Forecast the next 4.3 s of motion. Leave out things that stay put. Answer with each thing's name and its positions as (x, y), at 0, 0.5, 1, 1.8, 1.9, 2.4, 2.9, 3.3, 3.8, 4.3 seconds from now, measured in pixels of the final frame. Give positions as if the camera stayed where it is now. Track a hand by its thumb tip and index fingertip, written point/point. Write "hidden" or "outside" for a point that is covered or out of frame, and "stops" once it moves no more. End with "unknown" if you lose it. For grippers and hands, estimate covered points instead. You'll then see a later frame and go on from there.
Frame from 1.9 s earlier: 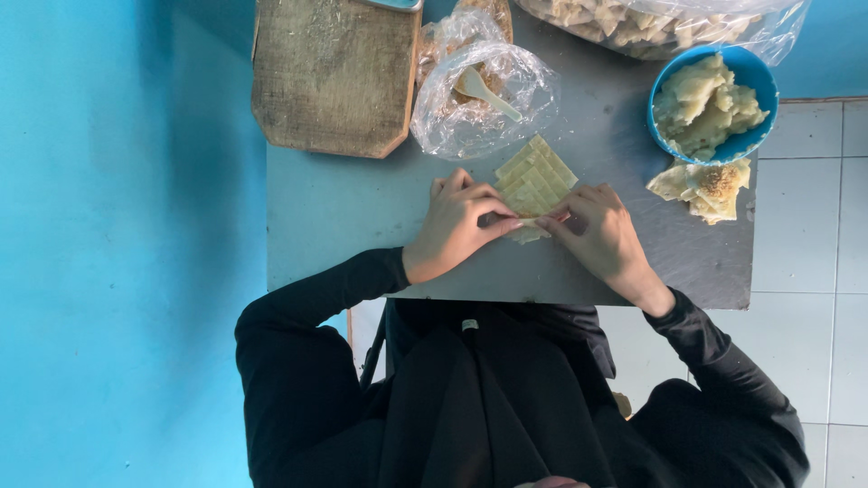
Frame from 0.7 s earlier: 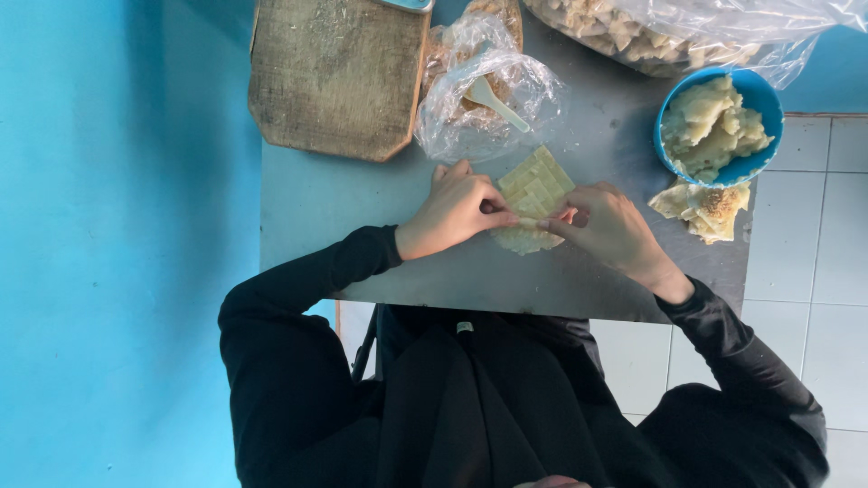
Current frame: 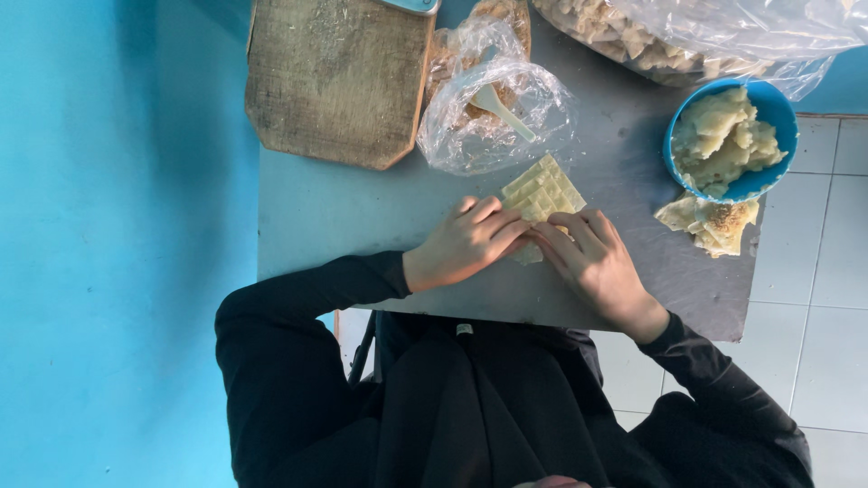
thin pale yellow pastry wrapper: (530, 229) (534, 223) (534, 219) (541, 207) (540, 206) (591, 232) outside hidden hidden hidden
left hand: (518, 242)/(526, 221) (527, 236)/(527, 217) (525, 227)/(524, 207) (493, 257)/(506, 243) (490, 262)/(503, 246) (490, 270)/(502, 252) (481, 255)/(499, 249) (492, 255)/(500, 247) (498, 243)/(503, 232) (497, 233)/(513, 225)
right hand: (543, 246)/(540, 223) (541, 234)/(544, 217) (548, 234)/(545, 217) (548, 221)/(543, 197) (546, 220)/(543, 198) (605, 240)/(590, 216) outside (652, 137)/(673, 113) (519, 124)/(517, 96) (534, 111)/(521, 95)

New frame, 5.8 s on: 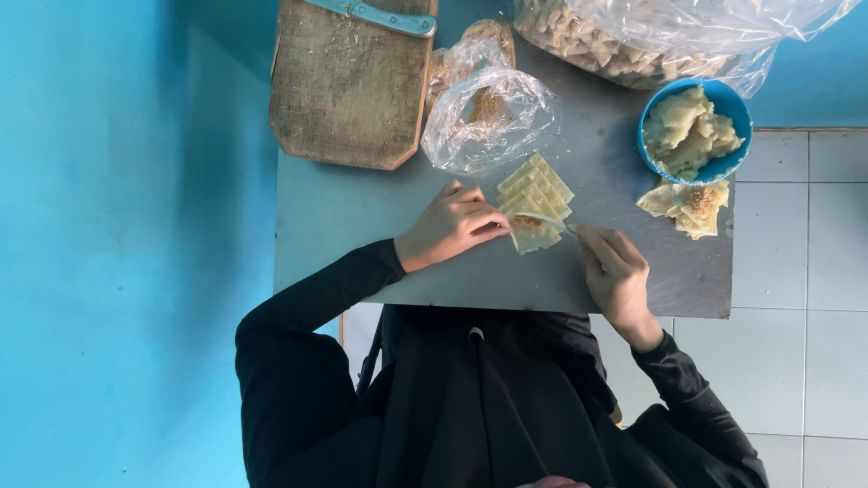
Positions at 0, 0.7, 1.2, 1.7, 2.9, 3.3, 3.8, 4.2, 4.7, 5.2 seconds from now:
pale plastic spoon: (542, 218) (554, 234) (531, 137) (496, 113) stops
left hand: (504, 235)/(503, 226) (505, 232)/(500, 224) (502, 232)/(499, 223) (503, 231)/(501, 225) (510, 242)/(522, 226) (500, 248)/(519, 234) (497, 244)/(515, 233) (496, 243)/(514, 235) (509, 266)/(510, 235) (515, 237)/(517, 223)
right hand: (585, 241)/(578, 227) (588, 251)/(580, 234) (563, 162)/(560, 142) (563, 243)/(562, 213) (553, 253)/(538, 228) (551, 255)/(534, 229) (552, 262)/(536, 238) (556, 266)/(530, 246) (540, 253)/(539, 238) (538, 239)/(539, 226)

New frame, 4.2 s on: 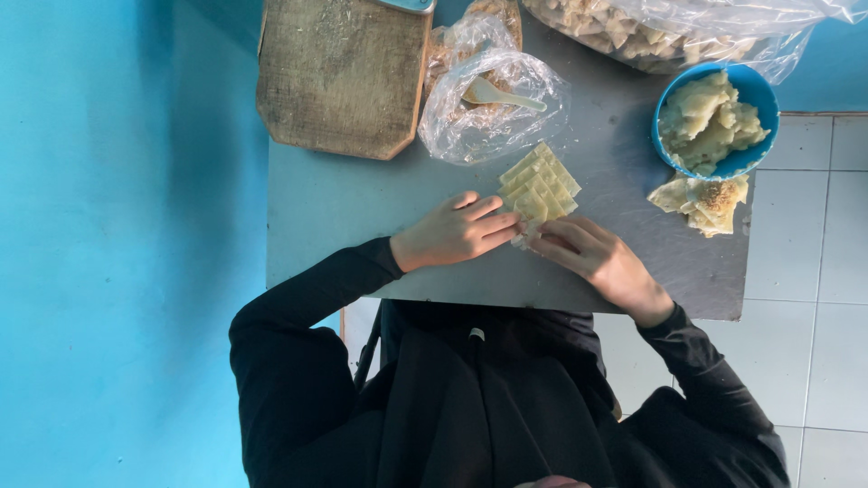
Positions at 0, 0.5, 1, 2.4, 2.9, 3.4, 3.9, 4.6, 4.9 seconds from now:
thin pale yellow pastry wrapper: (525, 233) (527, 229) (530, 222) (530, 215) (532, 210) (529, 206) (530, 204) (532, 196) (533, 193)
left hand: (498, 234)/(517, 226) (511, 258)/(513, 226) (518, 227)/(520, 213) (521, 216)/(515, 205) (519, 215)/(510, 205) (520, 213)/(508, 198) (525, 215)/(519, 198) (523, 207)/(525, 187) (522, 200)/(529, 179)
right hand: (560, 259)/(534, 238) (544, 245)/(543, 229) (542, 230)/(544, 217) (545, 221)/(544, 207) (546, 218)/(556, 208) (548, 221)/(540, 205) (541, 215)/(544, 201) (549, 214)/(543, 196) (547, 209)/(539, 191)

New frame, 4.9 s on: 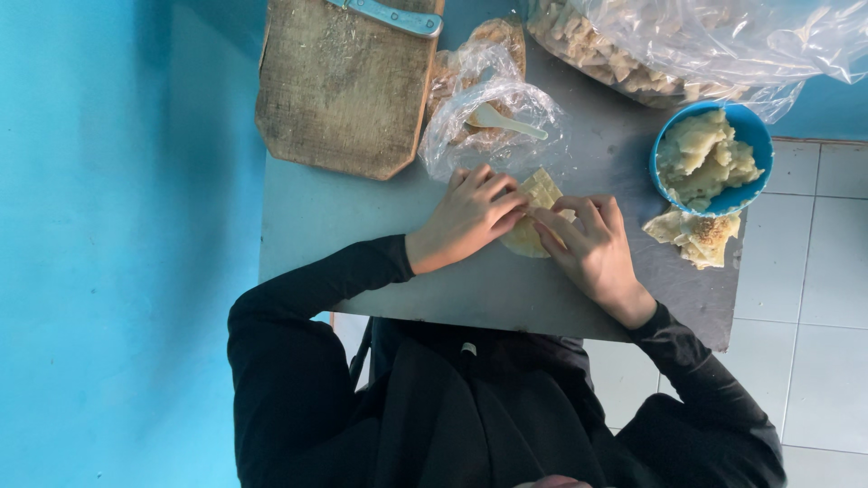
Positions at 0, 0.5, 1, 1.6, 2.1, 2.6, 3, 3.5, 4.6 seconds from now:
pale plastic spoon: (503, 122) (503, 122) (503, 122) (503, 122) (511, 124) (518, 105) (504, 120) (519, 101) (545, 222)
thin pale yellow pastry wrapper: (530, 213) (536, 200) (586, 213) hidden hidden hidden hidden hidden hidden
thin pale yellow pastry wrapper: (526, 239) (526, 239) (526, 239) (526, 239) (526, 239) (526, 239) (526, 239) (526, 239) (544, 237)
left hand: (519, 219)/(527, 199) (499, 251)/(508, 226) (492, 252)/(498, 242) (496, 252)/(501, 234) (493, 241)/(506, 225) (492, 224)/(512, 212) (499, 221)/(526, 208) (497, 220)/(517, 212) (509, 222)/(509, 213)
right hand: (544, 230)/(536, 212) (544, 212)/(546, 192) (603, 223)/(598, 196) outside (531, 152)/(533, 125) (547, 120)/(533, 100) (534, 124)/(527, 112) (557, 101)/(556, 91) (595, 266)/(583, 241)

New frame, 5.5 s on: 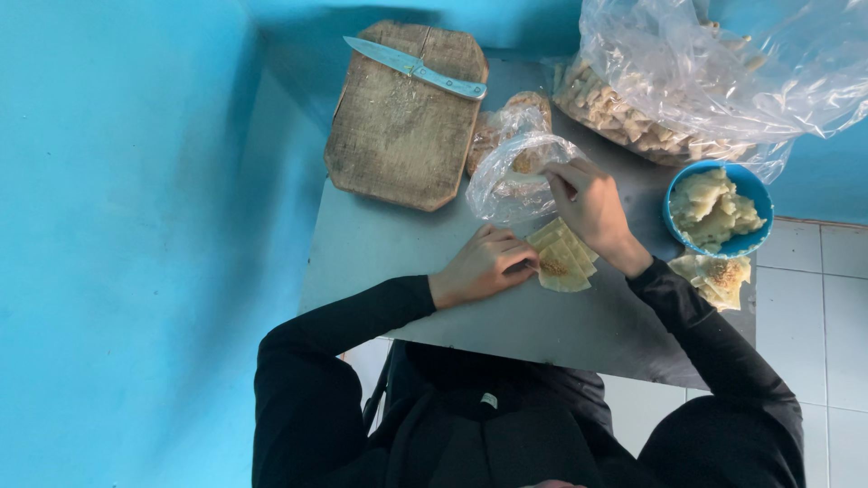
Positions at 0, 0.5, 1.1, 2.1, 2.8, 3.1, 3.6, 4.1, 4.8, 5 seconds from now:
pale plastic spoon: (537, 167) (542, 166) (592, 258) (590, 271) (573, 271) (571, 198) (526, 175) (561, 194) (579, 264) (571, 271)
right hand: (552, 178)/(548, 167) (576, 165)/(573, 157) (635, 259)/(630, 251) (640, 285)/(631, 274) (621, 278)/(613, 268) (618, 217)/(612, 205) (548, 175)/(541, 165) (612, 197)/(602, 192) (619, 291)/(612, 274) (613, 309)/(597, 287)

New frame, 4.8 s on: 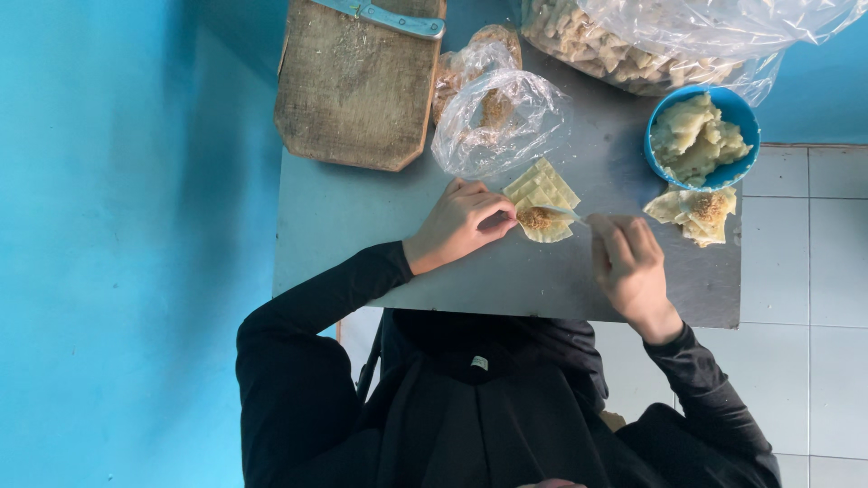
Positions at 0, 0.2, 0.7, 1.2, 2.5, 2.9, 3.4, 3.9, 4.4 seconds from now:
pale plastic spoon: (560, 211) (553, 219) (563, 207) (548, 138) (497, 122) stops
left hand: (512, 226)/(509, 218) (511, 227)/(508, 219) (512, 227)/(510, 217) (512, 227)/(510, 218) (512, 237)/(528, 221) stops
right hand: (602, 235)/(593, 218) (597, 254)/(579, 233) (608, 211)/(597, 204) (594, 166)/(588, 150) (577, 243)/(563, 222) (553, 240)/(542, 217) (553, 249)/(544, 227) (549, 246)/(544, 227) (570, 260)/(544, 238)

